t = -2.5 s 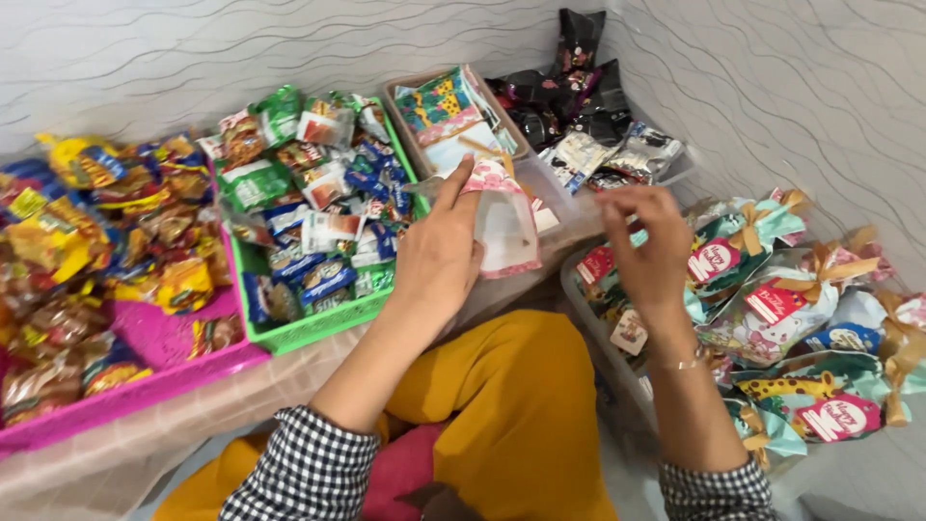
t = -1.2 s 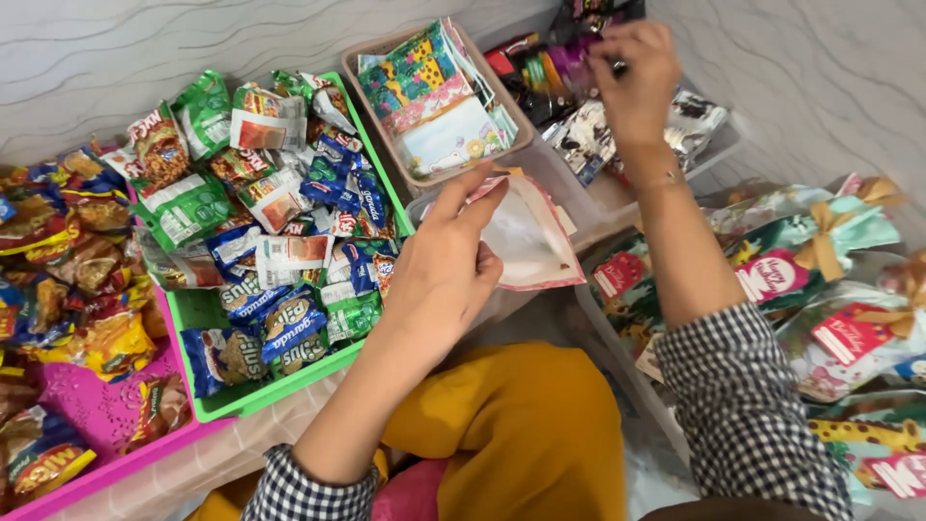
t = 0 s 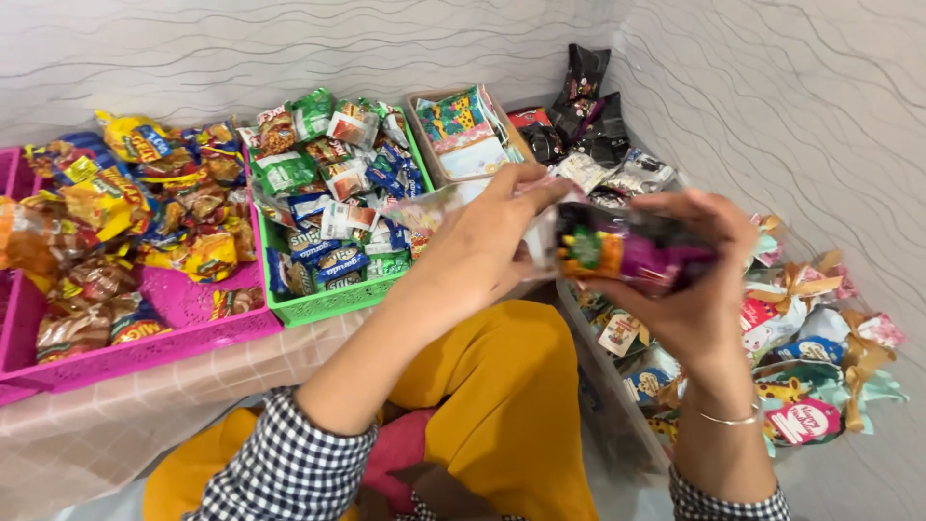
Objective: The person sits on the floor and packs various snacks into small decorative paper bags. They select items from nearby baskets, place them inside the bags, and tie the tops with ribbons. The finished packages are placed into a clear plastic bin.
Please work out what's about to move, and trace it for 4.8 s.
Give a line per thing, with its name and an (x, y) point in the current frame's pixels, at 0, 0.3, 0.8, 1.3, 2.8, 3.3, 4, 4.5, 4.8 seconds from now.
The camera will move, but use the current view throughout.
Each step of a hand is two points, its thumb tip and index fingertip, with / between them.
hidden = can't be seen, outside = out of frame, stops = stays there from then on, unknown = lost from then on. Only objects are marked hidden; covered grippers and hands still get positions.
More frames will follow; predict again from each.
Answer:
floral cartoon gift bag with gold ribbon: (449, 214) (509, 308) (525, 304) (563, 295) (467, 219) (466, 174) (524, 169) (481, 205) (477, 180)
black and purple snack packet: (634, 246) (695, 305) (572, 381) (588, 348) (589, 293) (611, 305) (635, 273) (577, 277) hidden
left hand: (559, 270)/(571, 189) (527, 258)/(513, 262) (558, 286)/(536, 291) (575, 275)/(593, 267) (520, 263)/(538, 260) (607, 275)/(625, 262) (581, 291)/(586, 285) (537, 275)/(545, 246) (593, 282)/(606, 282)
right hand: (589, 288)/(689, 202) (685, 363)/(666, 237) (577, 401)/(555, 349) (602, 376)/(586, 322) (582, 327)/(613, 287) (572, 309)/(602, 252) (574, 274)/(590, 265) (556, 298)/(571, 284) (564, 283)/(565, 253)

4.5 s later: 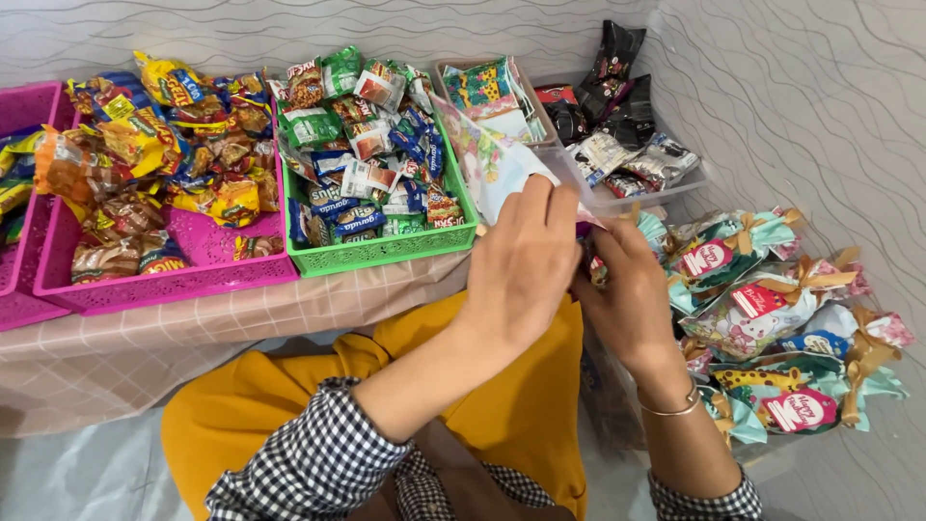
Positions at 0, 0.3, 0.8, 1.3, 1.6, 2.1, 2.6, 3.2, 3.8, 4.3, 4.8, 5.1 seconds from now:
floral cartoon gift bag with gold ribbon: (502, 162) (500, 136) (565, 130) (582, 247) (577, 237) (554, 244) (510, 190) (455, 167) (435, 144) (375, 141) (278, 126) (280, 148)
black and purple snack packet: (589, 243) hidden hidden hidden hidden hidden hidden hidden (430, 136) hidden hidden hidden
left hand: (550, 233)/(561, 203) (604, 242)/(617, 242) (587, 266)/(595, 265) (563, 235)/(568, 210) (544, 226)/(550, 215) (532, 228)/(593, 205) (486, 146)/(503, 153) (417, 159)/(435, 123) (386, 174)/(409, 113) (366, 183)/(387, 113) (239, 148)/(242, 89) (241, 166)/(244, 107)
right hand: (567, 262)/(583, 250) (576, 248)/(579, 219) (592, 230)/(605, 215) (573, 252)/(603, 257) (616, 233)/(600, 229) (549, 266)/(529, 267) (527, 188)/(503, 179) (549, 120)/(539, 109) (501, 152)/(503, 94) (397, 200)/(383, 199) (395, 113)/(387, 107) (389, 125)/(388, 105)

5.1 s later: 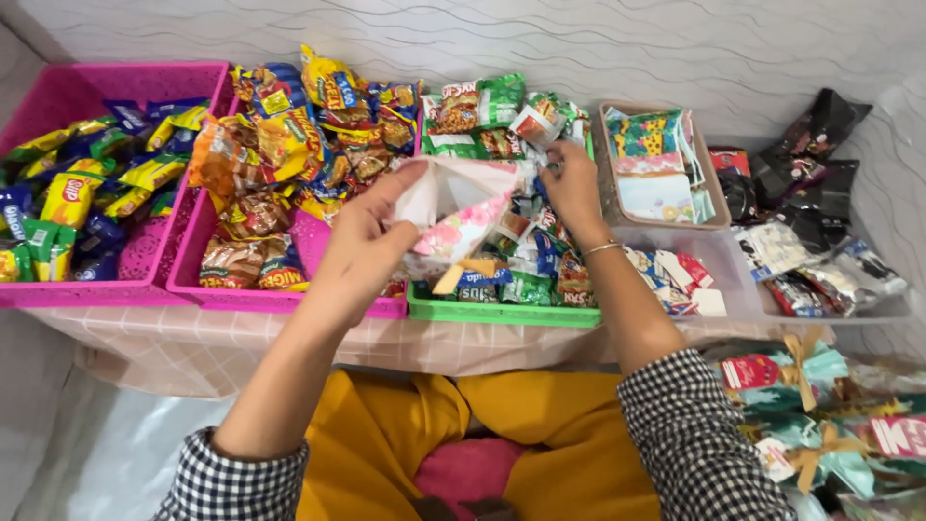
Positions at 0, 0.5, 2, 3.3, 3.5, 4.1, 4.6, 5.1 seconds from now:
floral cartoon gift bag with gold ribbon: (456, 214) (476, 235) (497, 328) (228, 243) (251, 242) (265, 266) (225, 349) (83, 411)
white and green snack packet: (538, 123) (533, 115) (491, 307) (208, 239) (234, 240) (239, 265) hidden hidden
yellow snack packet: (360, 219) (360, 219) (360, 219) hidden hidden (339, 148) (207, 273) (56, 415)
left hand: (411, 230)/(429, 160) (431, 254)/(453, 190) (460, 312)/(500, 265) (172, 265)/(174, 181) (189, 266)/(194, 186) (203, 299)/(211, 214) (198, 354)/(207, 263) (45, 423)/outside
right hand: (542, 168)/(547, 147) (502, 139)/(530, 124) (537, 323)/(496, 307) (355, 206)/(367, 199) (334, 236)/(365, 183) (336, 182)/(360, 87) (244, 352)/(188, 335) (86, 414)/(24, 399)

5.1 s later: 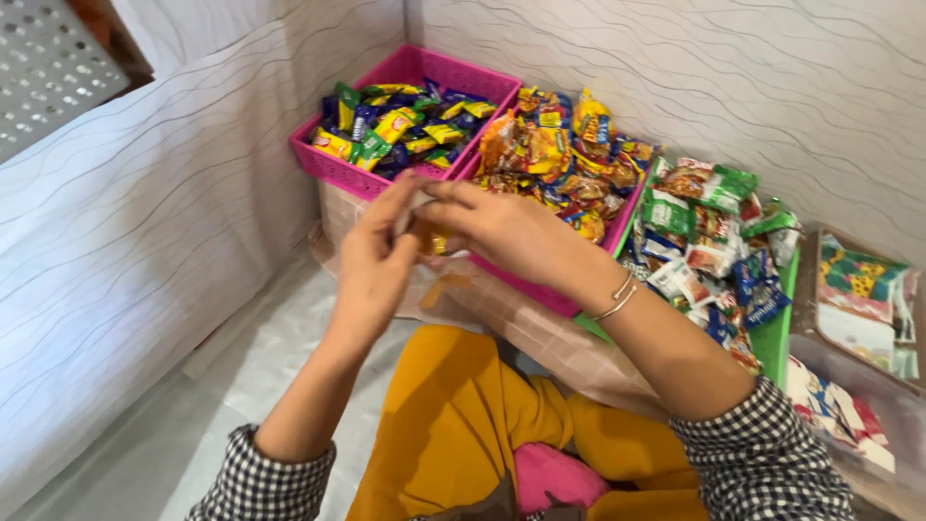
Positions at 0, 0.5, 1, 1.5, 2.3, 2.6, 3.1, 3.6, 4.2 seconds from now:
floral cartoon gift bag with gold ribbon: (434, 243) (368, 276) (400, 261) (405, 260) (462, 344) (471, 376) (482, 397) (504, 394) (503, 390)
yellow snack packet: (431, 236) (362, 269) (397, 257) (403, 258) (460, 334) (463, 374) hidden hidden hidden
blue Goriorio cookie packet: hidden hidden hidden hidden (488, 241) (484, 344) (481, 378) (497, 378) (508, 382)
left hand: (405, 241)/(417, 180) (338, 296)/(328, 241) (374, 283)/(362, 231) (380, 279)/(372, 230) (427, 360)/(430, 300) (435, 387)/(441, 329) (463, 408)/(479, 345) (463, 404)/(491, 350) (492, 393)/(504, 383)
right hand: (443, 244)/(426, 217) (437, 189)/(433, 181) (440, 188)/(451, 181) (440, 188)/(448, 183) (521, 229)/(528, 221) (513, 331)/(517, 327) (497, 375)/(500, 380) (528, 382)/(524, 367) (560, 392)/(560, 385)

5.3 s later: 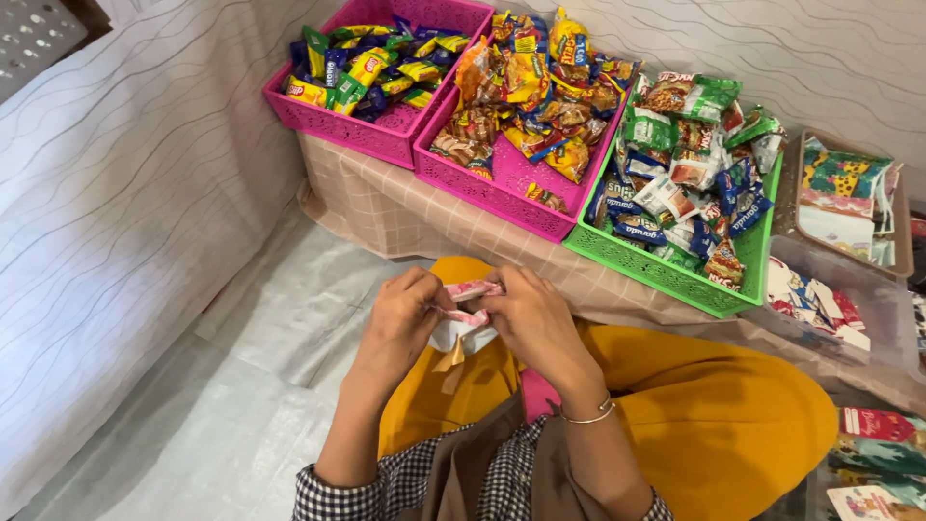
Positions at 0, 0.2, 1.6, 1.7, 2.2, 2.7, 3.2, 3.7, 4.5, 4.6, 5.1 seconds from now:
floral cartoon gift bag with gold ribbon: (463, 316) (458, 310) (458, 318) (458, 318) (450, 292) (448, 294) (438, 265) (449, 283) (707, 390) (751, 422) (780, 470)
left hand: (454, 308)/(449, 308) (445, 294)/(434, 286) (418, 258)/(428, 266) (424, 262)/(434, 269) (447, 263)/(428, 272) (434, 275)/(423, 285) (466, 301)/(489, 303) (470, 319)/(469, 317) (697, 397)/(707, 399) (758, 414)/(767, 422) (816, 418)/(800, 422)
right hand: (493, 319)/(485, 321) (477, 308)/(488, 307) (517, 351)/(518, 359) (518, 346)/(515, 348) (456, 313)/(465, 284) (459, 337)/(476, 363) (493, 354)/(498, 379) (495, 356)/(497, 386) (777, 451)/(717, 437) (888, 513)/(791, 448) (925, 337)/outside

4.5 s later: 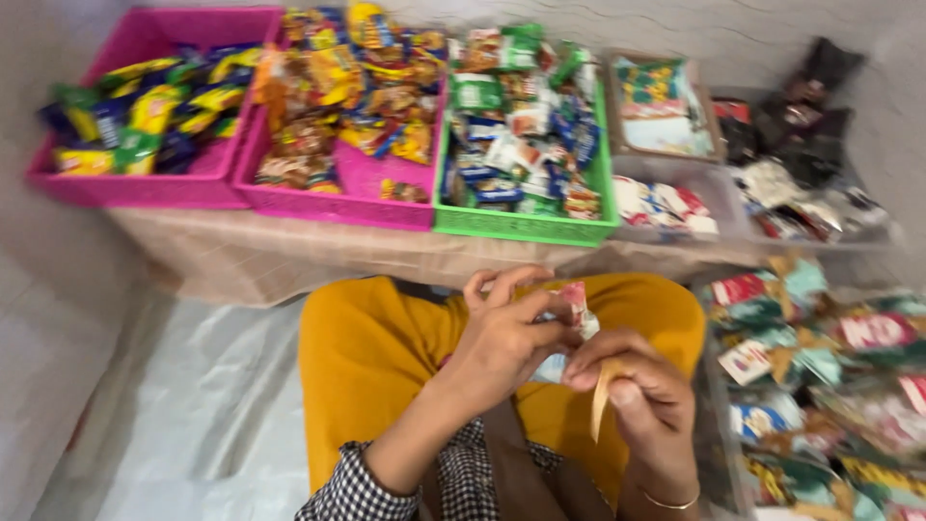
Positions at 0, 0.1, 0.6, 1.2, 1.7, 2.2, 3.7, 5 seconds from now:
floral cartoon gift bag with gold ribbon: (564, 337) (608, 352) (662, 372) (653, 359) (658, 351) (675, 340) (718, 310) (739, 317)
small white gift tag: hidden hidden hidden hidden (706, 169) (749, 159) (773, 329) (773, 324)
left hand: (569, 342)/(577, 340) (620, 337)/(630, 340) (676, 315)/(667, 321) (660, 302)/(660, 299) (664, 300)/(659, 298) (687, 299)/(682, 297) (724, 301)/(727, 289) (758, 327)/(766, 326)
right hand: (616, 382)/(574, 384) (709, 403)/(640, 365) (742, 207)/(742, 195) (655, 205)/(665, 211) (716, 168)/(720, 171) (748, 158)/(764, 153) (830, 316)/(827, 301) (780, 321)/(795, 322)

